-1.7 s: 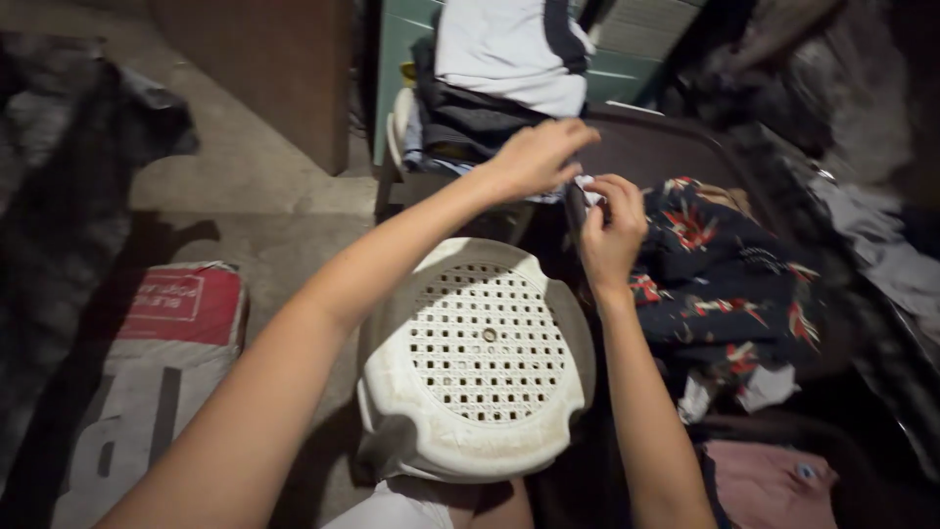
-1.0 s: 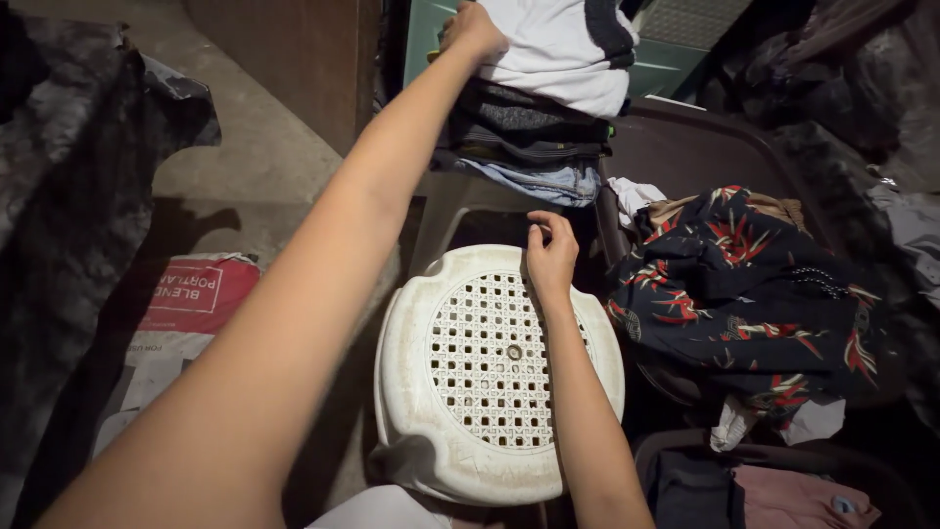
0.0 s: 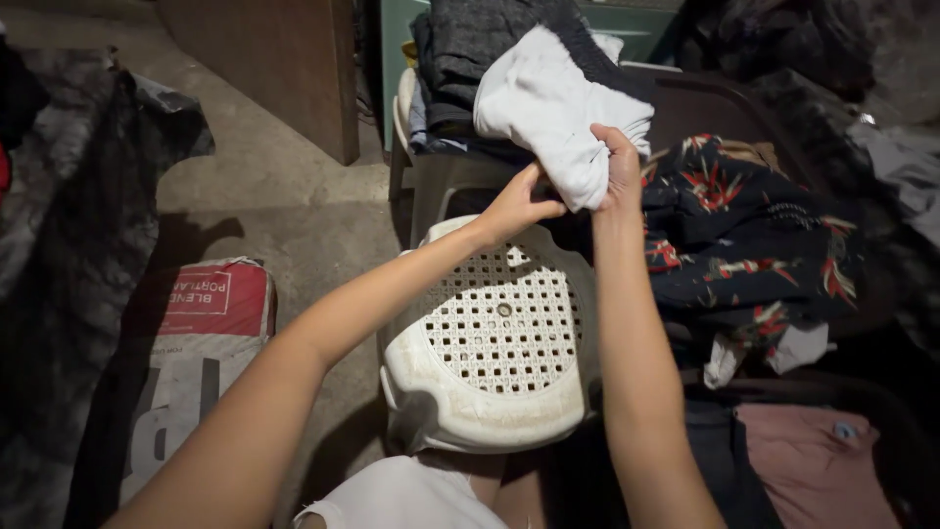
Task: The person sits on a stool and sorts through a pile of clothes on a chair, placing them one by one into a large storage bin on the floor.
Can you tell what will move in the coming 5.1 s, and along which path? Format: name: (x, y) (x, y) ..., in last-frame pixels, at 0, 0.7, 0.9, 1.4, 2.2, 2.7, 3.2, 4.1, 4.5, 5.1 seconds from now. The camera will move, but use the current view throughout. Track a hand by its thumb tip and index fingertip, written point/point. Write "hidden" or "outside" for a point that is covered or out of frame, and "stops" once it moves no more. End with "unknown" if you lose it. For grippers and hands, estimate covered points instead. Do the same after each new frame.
white underwear with dark waistband: (562, 106) outside outside outside outside outside outside outside outside outside
left hand: (563, 202)/(567, 165) (783, 418)/(840, 466) outside outside outside outside outside outside outside outside
right hand: (600, 123)/(575, 114) outside outside outside outside outside outside outside outside outside

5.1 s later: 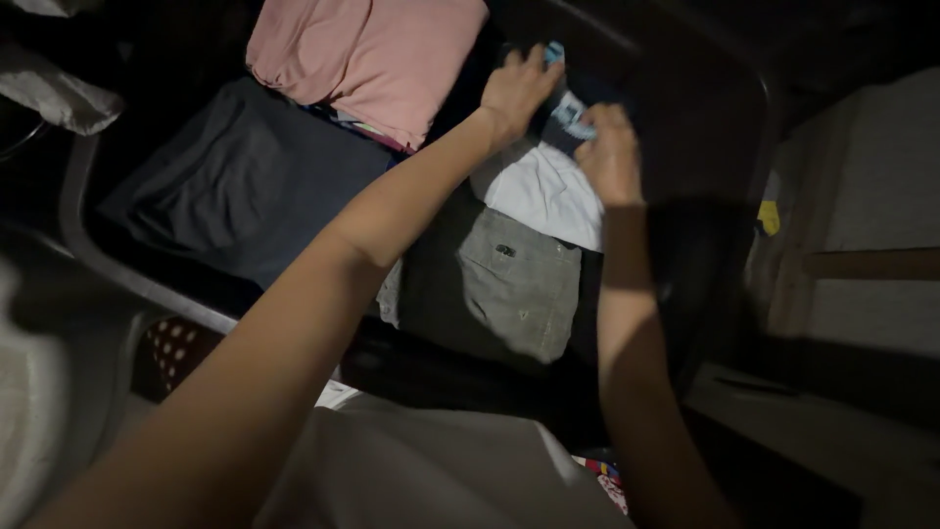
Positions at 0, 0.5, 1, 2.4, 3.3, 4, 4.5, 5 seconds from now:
white underwear with dark waistband: (551, 165) (568, 163) (561, 154) (562, 136) (541, 160) stops
left hand: (523, 100)/(552, 60) (542, 148)/(580, 81) (537, 196)/(563, 130) (517, 167)/(551, 109) outside unknown
right hand: (590, 142)/(588, 119) (606, 110)/(605, 100) (583, 122)/(592, 97) (544, 156)/(593, 101) outside outside outside outside

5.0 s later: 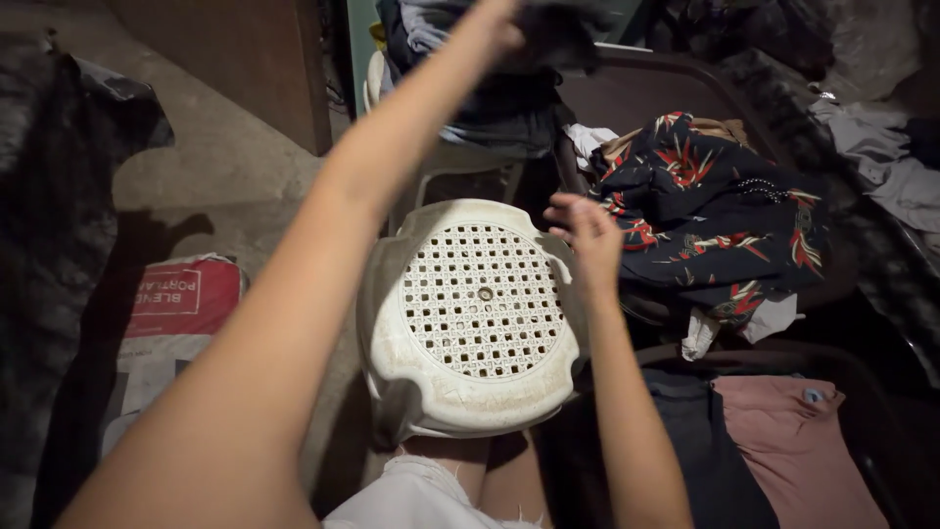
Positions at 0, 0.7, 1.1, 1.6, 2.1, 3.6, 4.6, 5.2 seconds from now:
heathered dark gray underwear: (555, 29) outside outside outside outside outside outside outside
light blue boxer briefs with lettered waistband: (433, 22) (433, 22) (433, 22) (433, 22) (433, 22) (433, 22) (433, 22) (567, 29)
left hand: outside (764, 523)/(754, 472) outside outside outside outside (694, 348)/(757, 297) (534, 27)/(511, 4)
right hand: (576, 203)/(559, 198) outside outside outside outside outside (738, 383)/(749, 346) (551, 225)/(574, 197)

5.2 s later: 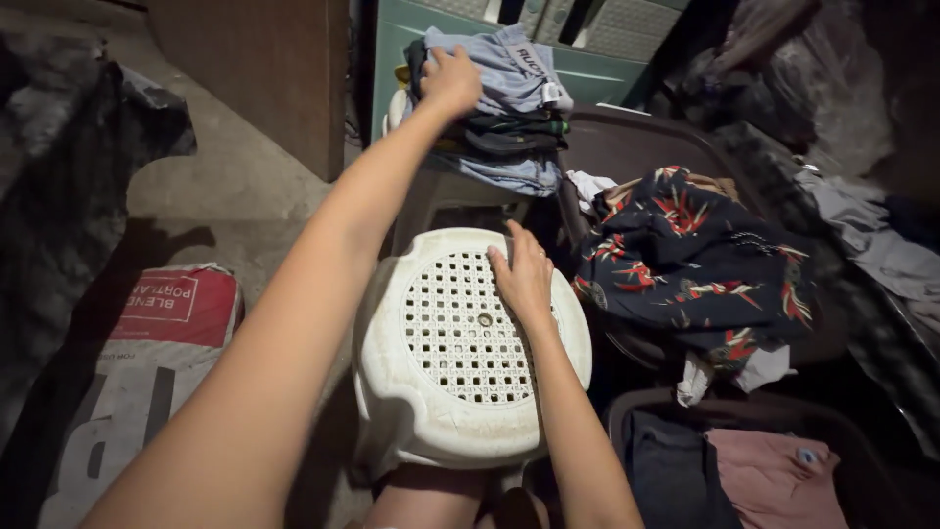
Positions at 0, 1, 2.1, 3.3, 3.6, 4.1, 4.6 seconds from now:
light blue boxer briefs with lettered waistband: (502, 71) (492, 113) outside outside outside outside outside
left hand: (476, 69)/(456, 50) (512, 132)/(511, 124) outside outside outside outside outside
right hand: (492, 252)/(514, 225) (571, 222)/(525, 219) outside outside outside outside outside

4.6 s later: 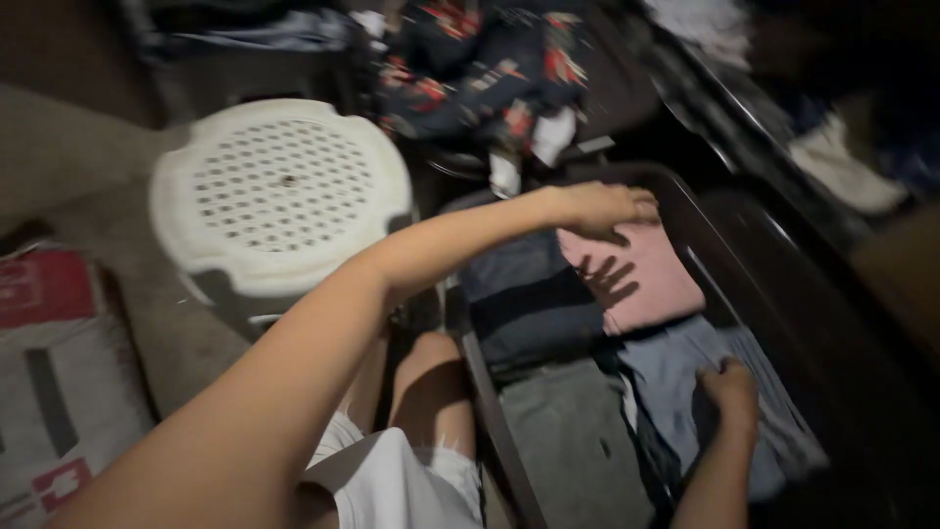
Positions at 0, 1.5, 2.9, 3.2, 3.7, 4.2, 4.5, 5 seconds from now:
light blue boxer briefs with lettered waistband: (705, 404) hidden (748, 398) stops
black underwear with green waistband: hidden outside (562, 239) (691, 373) (646, 454) (631, 455) (647, 456) (631, 443)
left hand: (615, 247)/(657, 225) outside (549, 225)/(564, 227) (651, 295)/(666, 302) (603, 425)/(610, 391) (574, 418)/(598, 383) (578, 442)/(659, 427) (552, 427)/(618, 437)
right hand: (697, 366)/(725, 354) (306, 72)/(305, 59) (660, 271)/(667, 249) (785, 442)/(807, 412) (654, 495)/(667, 501) (642, 523)/(670, 525) (621, 522)/(679, 478) (593, 518)/(632, 472)

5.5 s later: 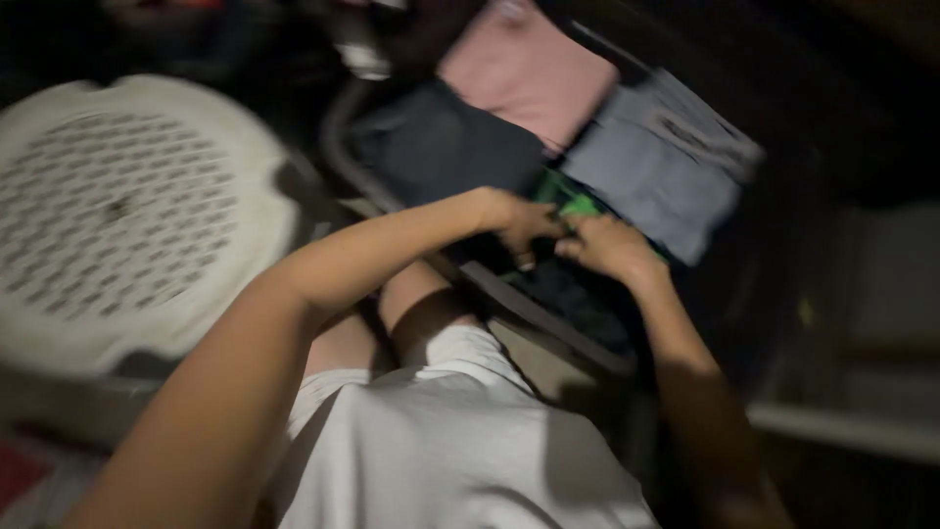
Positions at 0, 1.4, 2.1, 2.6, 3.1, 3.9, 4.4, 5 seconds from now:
black underwear with green waistband: (580, 264) hidden (400, 233) stops
black underwear with yellow stitching: hidden outside outside (47, 90) (531, 152) (645, 229) (602, 262) (572, 263)
left hand: (523, 274)/(568, 238) outside (57, 97)/(38, 79) (161, 145)/(153, 121) (387, 92)/(434, 92) (584, 185)/(586, 152) (539, 249)/(553, 183) (522, 262)/(577, 231)
right hand: (564, 251)/(570, 228) outside (45, 11)/(26, 18) (140, 17)/outside (677, 127)/(684, 97) (711, 260)/(716, 228) (657, 342)/(674, 330) (584, 310)/(587, 228)

